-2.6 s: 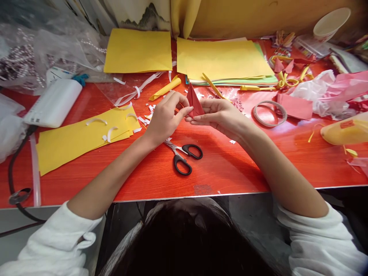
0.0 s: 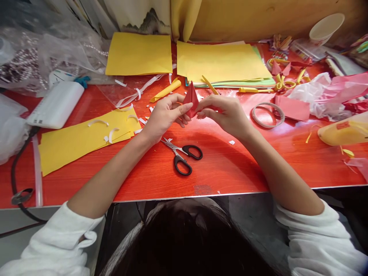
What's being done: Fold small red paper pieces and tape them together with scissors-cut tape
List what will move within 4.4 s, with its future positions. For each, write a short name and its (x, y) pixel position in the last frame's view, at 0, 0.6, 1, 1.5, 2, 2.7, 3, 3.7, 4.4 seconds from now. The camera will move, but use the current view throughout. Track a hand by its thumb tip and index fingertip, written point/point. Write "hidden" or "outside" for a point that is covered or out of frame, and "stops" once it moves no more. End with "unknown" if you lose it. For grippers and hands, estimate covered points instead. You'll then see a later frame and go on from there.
folded red paper triangle: (191, 100) (191, 99) (193, 100) (193, 102) (187, 104) (186, 110) (185, 111) (184, 115) (186, 118)
left hand: (194, 103)/(192, 107) (197, 108)/(194, 108) (194, 112)/(198, 108) (197, 111)/(197, 111) (193, 105)/(188, 114) (194, 108)/(188, 119) (194, 112)/(185, 122) (193, 108)/(186, 117) (194, 111)/(191, 106)
right hand: (199, 112)/(194, 114) (195, 108)/(195, 112) (196, 106)/(195, 101) (193, 110)/(196, 108) (186, 120)/(189, 123) (184, 125)/(189, 130) (186, 120)/(187, 134) (188, 117)/(189, 129) (188, 127)/(194, 132)

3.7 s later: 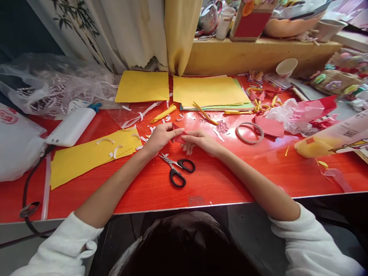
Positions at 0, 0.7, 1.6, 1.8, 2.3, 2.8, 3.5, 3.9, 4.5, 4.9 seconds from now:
folded red paper triangle: (178, 134) (180, 137) (181, 136) (183, 135) (185, 131) (184, 128) (182, 134) (182, 136) (180, 137) (182, 129)
left hand: (185, 129)/(180, 136) (186, 131)/(184, 127) (179, 134)/(184, 129) (180, 134)/(184, 129) (181, 134)/(184, 131) (182, 128)/(184, 128) (185, 130)/(182, 137) (184, 131)/(181, 138) (181, 129)/(181, 126) (182, 127)/(179, 122)
right hand: (181, 136)/(183, 146) (182, 144)/(187, 148) (183, 134)/(183, 130) (186, 135)/(188, 133) (185, 130)/(187, 132) (186, 125)/(187, 130) (183, 131)/(186, 135) (182, 131)/(185, 137) (178, 141)/(181, 146) (181, 134)/(184, 136)

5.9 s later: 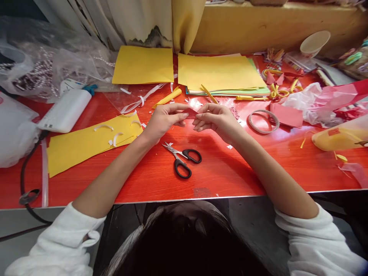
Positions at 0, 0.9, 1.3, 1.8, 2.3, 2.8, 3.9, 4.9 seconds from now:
folded red paper triangle: (191, 112) (193, 117) (192, 117) (189, 116) (193, 116) (193, 119) (190, 128) (186, 131)
left hand: (188, 115)/(193, 108) (192, 115)/(191, 114) (191, 116)/(191, 113) (191, 111)/(192, 115) (190, 116)/(195, 113) (194, 117)/(191, 118) (189, 121)/(190, 125) (191, 124)/(186, 127)
right hand: (197, 117)/(199, 116) (196, 116)/(193, 114) (195, 116)/(192, 116) (196, 117)/(192, 115) (201, 116)/(197, 114) (197, 117)/(196, 116) (188, 131)/(190, 136) (182, 134)/(188, 143)

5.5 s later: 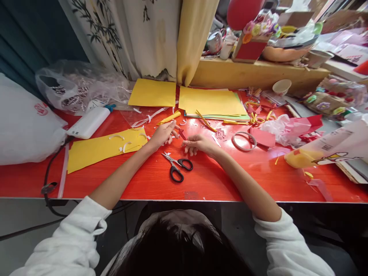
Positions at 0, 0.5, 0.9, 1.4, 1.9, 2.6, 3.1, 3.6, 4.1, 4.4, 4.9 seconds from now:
left hand: (178, 121)/(180, 130) (186, 136)/(181, 139) (184, 136)/(181, 141) (185, 133)/(178, 138) (187, 136)/(184, 138) (186, 132)/(184, 135) (181, 128)/(177, 136) (186, 132)/(182, 134) (188, 136)/(183, 139) (186, 131)/(186, 136) (183, 126)/(180, 135)
right hand: (182, 143)/(184, 148) (180, 144)/(183, 152) (178, 146)/(184, 151) (180, 143)/(182, 147) (191, 130)/(189, 133) (183, 136)/(184, 142) (178, 142)/(190, 145) (184, 140)/(181, 146) (186, 142)/(189, 148) (189, 141)/(194, 147) (187, 141)/(192, 147)

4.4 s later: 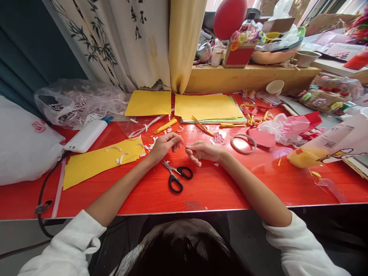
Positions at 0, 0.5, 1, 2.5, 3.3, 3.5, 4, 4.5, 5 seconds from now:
left hand: (182, 138)/(183, 143) (179, 134)/(177, 143) (181, 139)/(178, 146) (185, 141)/(181, 149) (179, 134)/(175, 153) (178, 136)/(179, 142) (185, 145)/(172, 153) (183, 139)/(180, 141) (183, 138)/(182, 139)
right hand: (186, 147)/(192, 153) (184, 148)/(189, 154) (179, 153)/(182, 160) (179, 153)/(184, 162) (180, 155)/(185, 165) (181, 155)/(186, 166) (181, 158)/(185, 167) (180, 149)/(179, 158) (177, 152)/(181, 157)

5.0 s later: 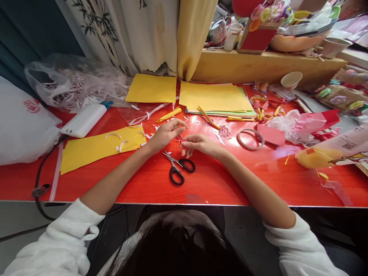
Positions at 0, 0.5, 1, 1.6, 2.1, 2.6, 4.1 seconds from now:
folded red paper triangle: (181, 138) (188, 135) (192, 136) (194, 139) (193, 138) (191, 139) (187, 135)
left hand: (187, 128)/(186, 129) (165, 115)/(167, 118) (180, 141)/(191, 137) (184, 142)/(193, 139) (179, 144)/(195, 143) (176, 145)/(194, 147) (170, 127)/(178, 130)
right hand: (180, 143)/(183, 149) (190, 139)/(189, 133) (189, 141)/(189, 131) (194, 146)/(188, 131) (198, 145)/(188, 133) (194, 137)/(188, 132) (281, 127)/(285, 126)

